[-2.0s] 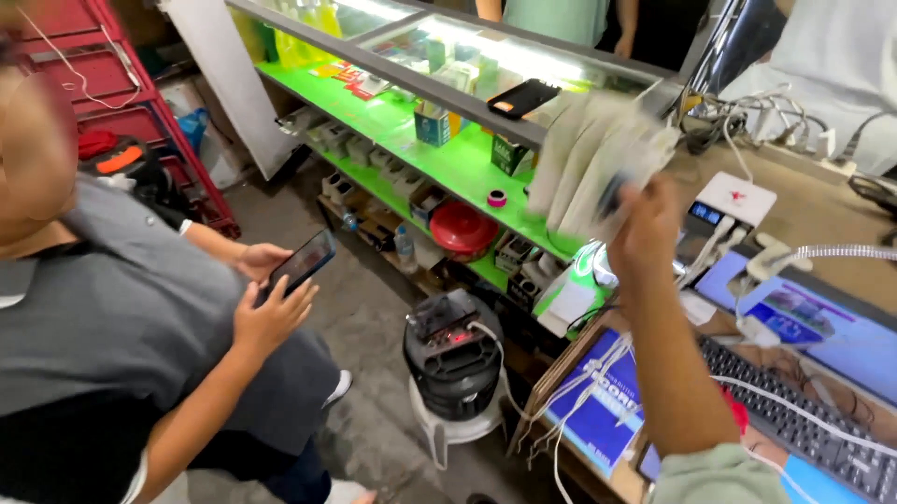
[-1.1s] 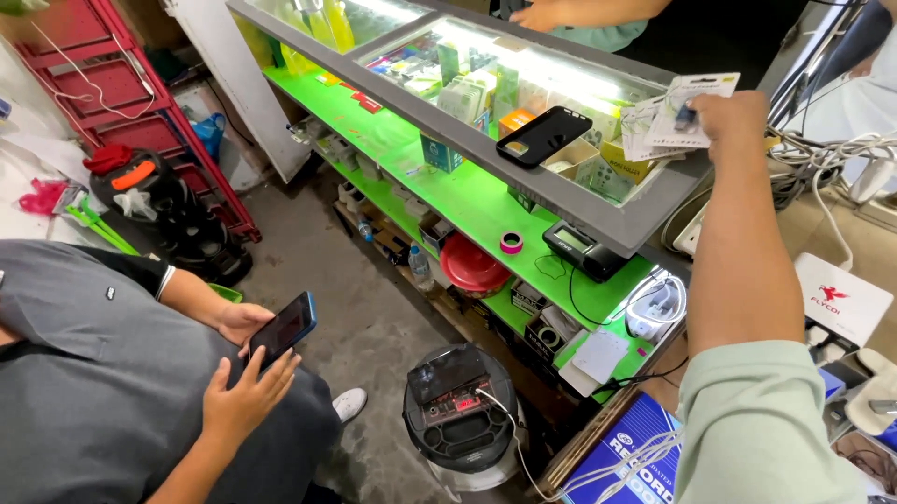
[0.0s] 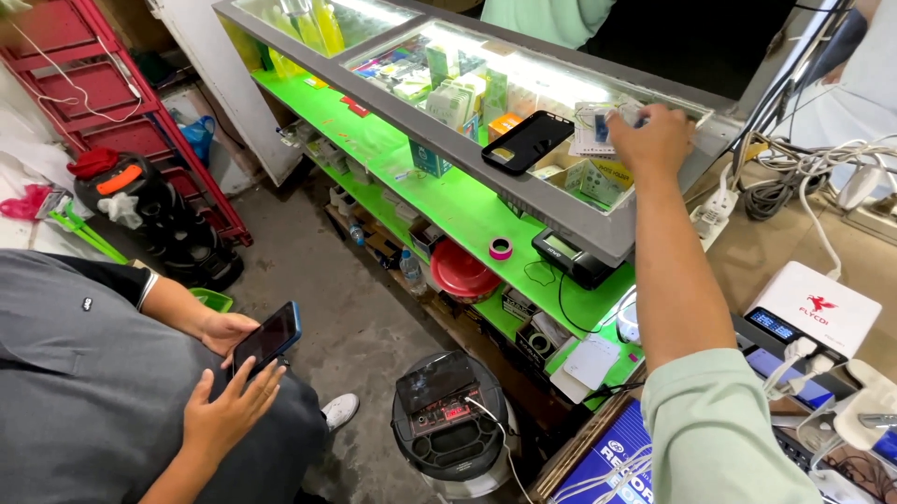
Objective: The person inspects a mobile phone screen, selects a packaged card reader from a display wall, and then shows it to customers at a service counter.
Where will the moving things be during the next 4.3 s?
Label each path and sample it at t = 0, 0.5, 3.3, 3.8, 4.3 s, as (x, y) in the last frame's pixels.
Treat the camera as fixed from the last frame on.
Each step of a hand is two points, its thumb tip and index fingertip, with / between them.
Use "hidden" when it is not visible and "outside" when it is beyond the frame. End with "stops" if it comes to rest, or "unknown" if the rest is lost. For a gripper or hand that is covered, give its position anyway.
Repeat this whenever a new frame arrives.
white card reader package: (605, 127) (590, 125) (595, 143) stops
right hand: (612, 112)/(635, 118) (609, 123)/(618, 111) outside unknown

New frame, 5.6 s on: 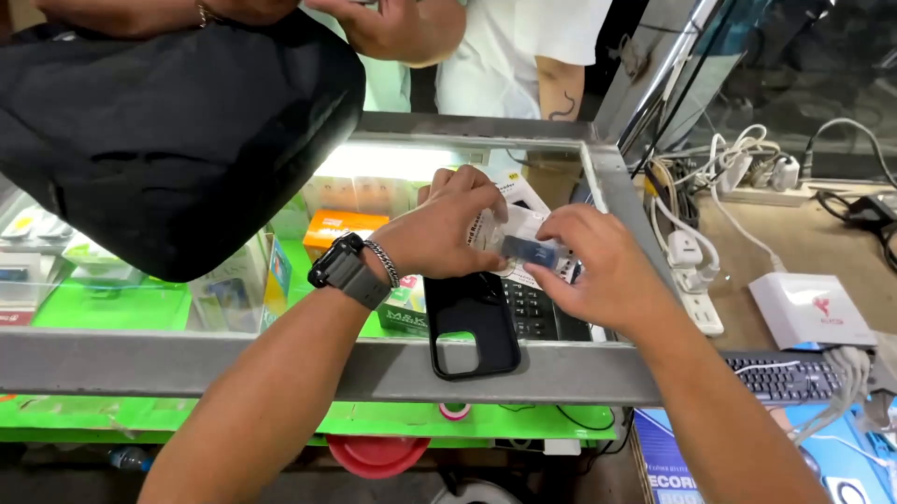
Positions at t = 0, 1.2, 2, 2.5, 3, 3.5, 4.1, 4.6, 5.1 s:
white card reader package: (521, 246) (505, 264) (509, 301) stops
white card reader package: hidden outside outside outside outside outside outside outside (441, 189)
blue USB card reader: (530, 252) (517, 222) (530, 240) (561, 217) (579, 213) (578, 225) (570, 226) (571, 214) (343, 34)
left hand: (501, 263)/(499, 224) (501, 220)/(500, 211) (517, 243)/(523, 229) (524, 254)/(537, 232) (519, 291)/(551, 231) (517, 293)/(565, 231) (519, 281)/(565, 212) (495, 271)/(515, 245) (435, 190)/(426, 173)
right hand: (529, 268)/(538, 237) (538, 281)/(533, 242) (541, 241)/(539, 218) (588, 189)/(591, 191) (602, 184)/(598, 183) (605, 188)/(594, 189) (599, 191)/(586, 192) (610, 179)/(603, 188) (585, 196)/(580, 197)

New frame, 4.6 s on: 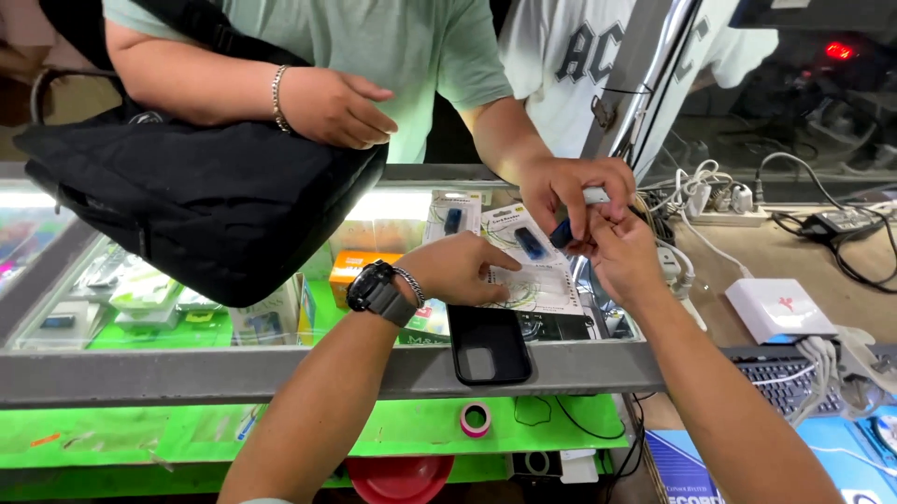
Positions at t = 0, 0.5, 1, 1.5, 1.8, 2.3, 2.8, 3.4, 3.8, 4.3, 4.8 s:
white card reader package: (453, 220) (455, 223) (491, 213) (534, 221) (534, 222) (536, 228) (539, 229) (536, 223) (537, 232) (535, 233) (543, 233)
blue USB card reader: (565, 232) (386, 111) stops
left hand: (505, 289)/(520, 268) (448, 226)/(439, 213) (465, 233)/(460, 220) (499, 233)/(494, 185) (498, 230)/(486, 190) (499, 230)/(491, 211) (505, 233)/(490, 221) (506, 253)/(498, 193) (501, 250)/(504, 213) (501, 250)/(505, 219) (471, 180)/(439, 161)
right hand: (594, 209)/(589, 217) (575, 224)/(571, 225) (565, 229)/(564, 226) (558, 237)/(562, 235) (559, 241)/(560, 229) (556, 243)/(559, 230) (557, 244)/(560, 223) (566, 228)/(569, 227) (564, 236)/(561, 227) (571, 231)/(562, 222) (578, 230)/(572, 226)

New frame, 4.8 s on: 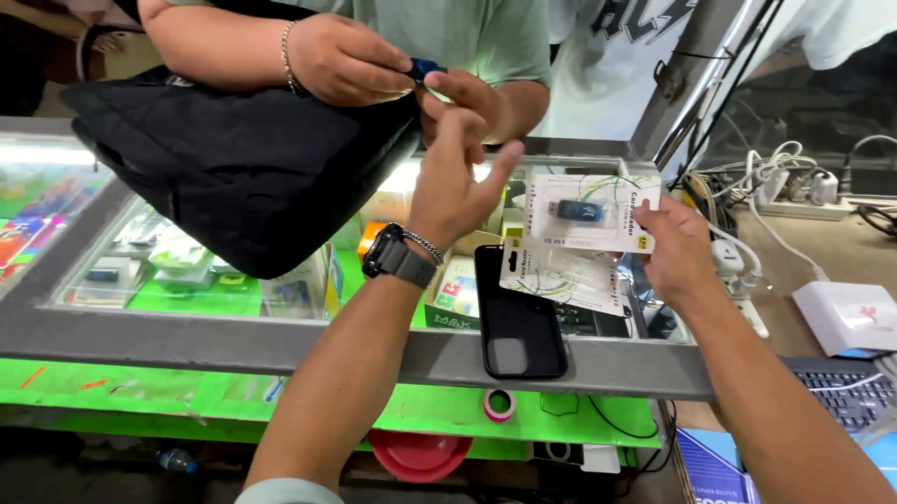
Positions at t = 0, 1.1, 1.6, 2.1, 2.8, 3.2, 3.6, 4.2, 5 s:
white card reader package: (593, 213) (579, 217) (582, 212) (575, 196) (566, 200) stops
left hand: (518, 149)/(483, 126) (509, 155)/(513, 152) (534, 197)/(536, 191) (553, 222)/(529, 168) (562, 227)/(542, 158) (557, 226)/(551, 156) (558, 229)/(550, 164) (567, 239)/(554, 167) (570, 242)/(557, 177)
right hand: (632, 211)/(626, 206) (625, 207)/(614, 202) (625, 203)/(613, 200) (583, 236)/(591, 212) (567, 265)/(582, 226) (576, 282)/(578, 231) (579, 276)/(578, 235) (579, 276)/(577, 218) (586, 266)/(580, 215)

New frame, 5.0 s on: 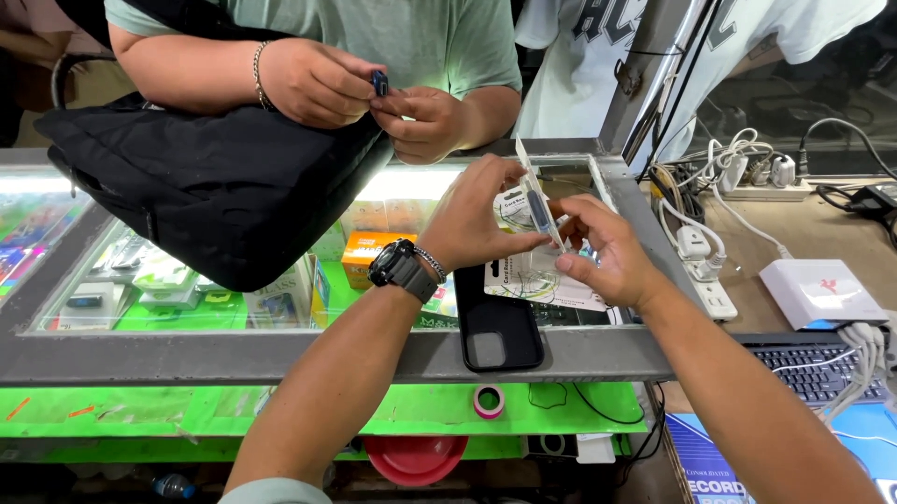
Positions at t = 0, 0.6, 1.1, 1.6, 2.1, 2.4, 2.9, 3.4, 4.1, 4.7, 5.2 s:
white card reader package: (540, 200) (538, 197) (557, 195) (563, 189) (572, 203) (564, 217) (564, 223) (563, 226) (549, 227) stops
left hand: (543, 236)/(525, 174) (539, 227)/(500, 153) (517, 192)/(499, 166) (517, 193)/(495, 175) (531, 288)/(530, 245) (521, 276)/(521, 259) (511, 280)/(518, 256) (525, 296)/(520, 254) (523, 292)/(518, 253) (520, 292)/(518, 252) (523, 288)/(523, 248)
right hand: (559, 258)/(551, 210) (570, 249)/(553, 214) (628, 199)/(573, 215) (605, 201)/(587, 223) (615, 199)/(601, 210) (607, 209)/(597, 221) (593, 218)/(613, 192) (589, 211)/(607, 188) (590, 216)/(601, 201) stops

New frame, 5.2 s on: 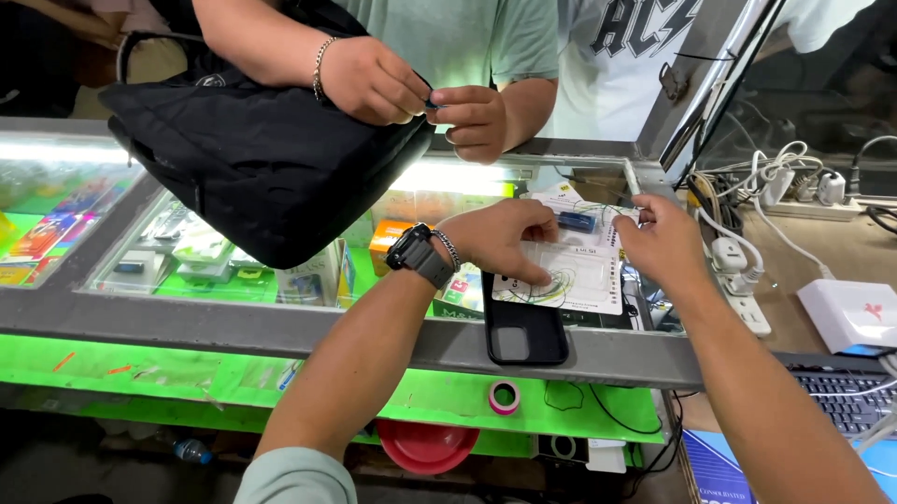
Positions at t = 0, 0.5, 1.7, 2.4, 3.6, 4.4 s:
white card reader package: (563, 279) (562, 272) (574, 262) (561, 258) (552, 275) (554, 278)
blue USB card reader: (432, 101) (432, 101) (432, 101) hidden (486, 157) (489, 166)
clear plastic blister cover: hidden hidden hidden (579, 233) (597, 233) (598, 204)
left hand: (549, 281)/(551, 242) (546, 275)/(553, 235) (555, 265)/(557, 231) (552, 229)/(547, 197) (496, 157)/(507, 142) (505, 162)/(518, 155)

